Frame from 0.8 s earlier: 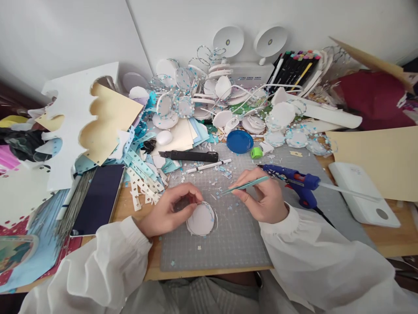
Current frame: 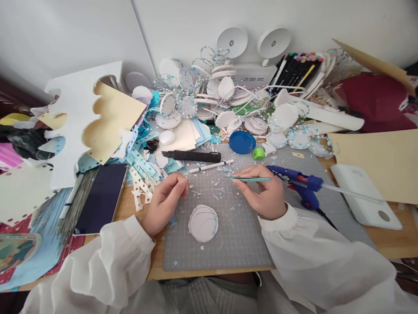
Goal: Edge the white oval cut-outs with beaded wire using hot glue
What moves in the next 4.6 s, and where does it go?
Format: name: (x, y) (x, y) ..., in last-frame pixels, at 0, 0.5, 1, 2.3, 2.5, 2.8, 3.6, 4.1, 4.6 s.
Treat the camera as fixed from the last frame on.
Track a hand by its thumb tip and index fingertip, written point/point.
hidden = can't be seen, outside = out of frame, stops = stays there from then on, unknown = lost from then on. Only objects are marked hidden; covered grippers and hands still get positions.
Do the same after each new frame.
teal tweezers: (251, 180) (241, 184) (245, 193) (246, 196) (254, 192) (247, 199) (243, 184) (230, 187) (235, 181)
left hand: (185, 180)/(186, 196) (184, 183)/(178, 200) (186, 189)/(168, 206) (191, 191)/(183, 208) (192, 191)/(186, 208) (193, 192)/(194, 203) (200, 197)/(200, 198) (200, 198)/(200, 201) (197, 193)/(198, 197)
right hand: (234, 181)/(238, 180) (227, 185)/(231, 185) (233, 196)/(238, 200) (234, 199)/(238, 203) (238, 195)/(245, 198) (233, 204)/(237, 204) (234, 186)/(242, 186) (222, 190)/(230, 189) (230, 181)/(238, 183)

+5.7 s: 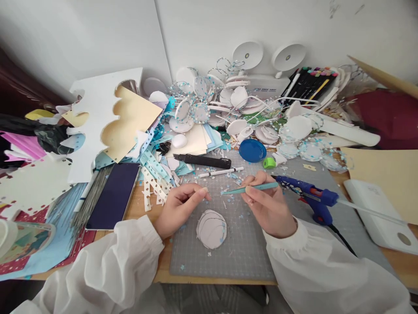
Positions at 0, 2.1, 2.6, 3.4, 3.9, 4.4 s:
teal tweezers: (251, 188) (195, 228) (192, 231) (195, 238) stops
blue hot glue gun: (314, 193) (314, 193) (311, 193) (300, 163) (248, 185) (247, 186)
left hand: (207, 189)/(210, 202) (203, 203)/(187, 215) (202, 207)/(184, 214) (206, 213)/(184, 218) (208, 215)/(186, 218) (208, 216)/(186, 219)

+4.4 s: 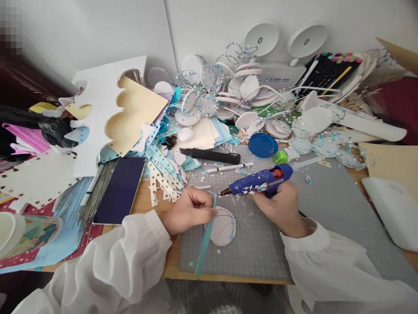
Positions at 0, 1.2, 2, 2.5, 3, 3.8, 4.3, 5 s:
teal tweezers: (207, 237) (206, 235) (215, 229) (271, 200) (273, 177) (269, 186) (267, 188) (265, 191)
white oval cut-out with wire edging: (222, 227) (222, 227) (222, 227) (222, 227) (221, 226) (222, 216) (222, 215) (219, 215)
blue hot glue gun: (261, 181) (333, 193) (340, 198) stops
left hand: (219, 213)/(195, 215) (215, 208)/(194, 214) (218, 197)/(193, 208) (216, 187)/(221, 203) (224, 219)/(226, 208) (231, 210)/(231, 200) (231, 211)/(232, 200) (228, 208)/(230, 202)
right hand: (253, 188)/(272, 202) (318, 197)/(335, 208) (235, 224)/(219, 215) (248, 193)/(242, 195) (265, 178)/(263, 178) (260, 188)/(260, 190) (256, 190)/(256, 192) (253, 194)/(253, 195)

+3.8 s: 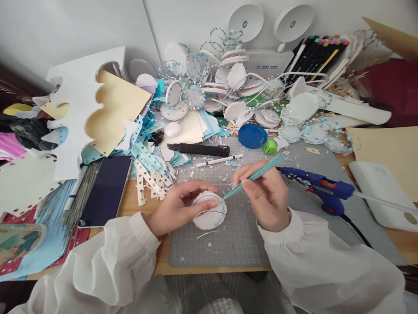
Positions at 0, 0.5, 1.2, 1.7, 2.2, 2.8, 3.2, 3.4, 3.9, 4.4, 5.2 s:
teal tweezers: (252, 177) (251, 179) (249, 182) (252, 175) (248, 177) (241, 174) (238, 174) (236, 176) (236, 177) (236, 178) (261, 160)
left hand: (217, 204)/(219, 194) (218, 205)/(219, 194) (215, 202)/(217, 196) (213, 199)/(214, 192) (216, 205)/(213, 185) (216, 206)/(207, 186) (215, 207)/(205, 189) (215, 207)/(205, 189) (215, 207)/(205, 191) (217, 209)/(207, 195) (211, 196)/(213, 195)
right hand: (244, 180)/(243, 182) (240, 183)/(239, 185) (237, 187)/(236, 187) (245, 177)/(243, 179) (241, 178)/(238, 179) (239, 171)/(237, 174) (234, 173)/(233, 177) (231, 174)/(231, 178) (231, 175)/(231, 179) (231, 178)/(232, 182) (246, 163)/(248, 161)

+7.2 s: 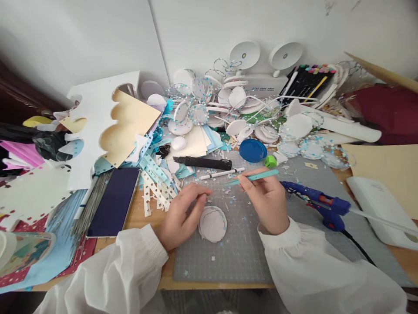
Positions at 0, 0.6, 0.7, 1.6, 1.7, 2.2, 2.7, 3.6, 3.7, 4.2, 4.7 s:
teal tweezers: (253, 178) (245, 187) (252, 185) (238, 188) (235, 190) (230, 198) (238, 195) (241, 196) (244, 192) (241, 190) (241, 190)
white oval cut-out with wire edging: (212, 224) (212, 224) (212, 224) (218, 236) (216, 236) (216, 236) (216, 236) (216, 236) (216, 236) (214, 227) (211, 227)
left hand: (204, 198)/(213, 196) (190, 194)/(201, 193) (192, 196)/(202, 194) (213, 218)/(227, 222) (205, 208)/(221, 210) (185, 191)/(195, 193) (187, 192)/(198, 194) (188, 193)/(200, 196) (190, 193)/(201, 196) (211, 205)/(215, 204) (212, 204)/(212, 208)
right hand: (239, 177)/(242, 178) (234, 185)/(234, 190) (237, 184)/(238, 189) (226, 190)/(230, 189) (224, 191)/(229, 190) (219, 199)/(224, 201) (225, 196)/(229, 196) (227, 197)/(232, 199) (230, 193)/(238, 195) (236, 188)/(245, 190) (236, 189)/(245, 189)

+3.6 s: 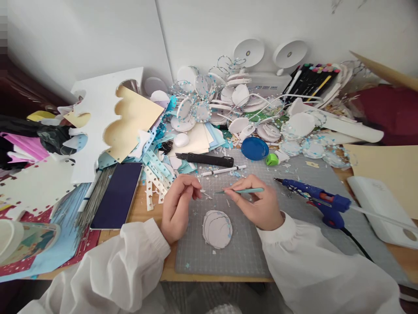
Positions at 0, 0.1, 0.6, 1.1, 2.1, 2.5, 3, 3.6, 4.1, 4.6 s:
teal tweezers: (243, 191) (246, 187) (243, 185) (243, 185) (259, 174) (260, 174) (266, 185) (221, 234) (188, 222) (187, 224)
white oval cut-out with wire edging: (217, 229) (217, 229) (215, 220) (213, 220) (217, 229) (216, 225) (212, 225) stops
blue hot glue gun: (323, 197) (323, 197) (323, 197) (323, 197) (323, 197) (323, 197) (323, 197) (323, 197) (323, 197) (302, 192)
left hand: (191, 187)/(202, 190) (192, 187)/(203, 190) (213, 199)/(216, 198) (213, 198)/(213, 202) (218, 219)/(225, 216) (225, 215)/(233, 212) (218, 196)/(223, 203) (213, 201)/(213, 215) (207, 193)/(199, 212) (211, 199)/(200, 214)
right hand: (228, 192)/(234, 194) (231, 188)/(240, 190) (238, 183)/(247, 185) (238, 183)/(246, 184) (256, 171)/(262, 175) (257, 170)/(266, 173) (248, 183)/(259, 187) (219, 231)/(208, 238) (329, 234)/(348, 236) unknown

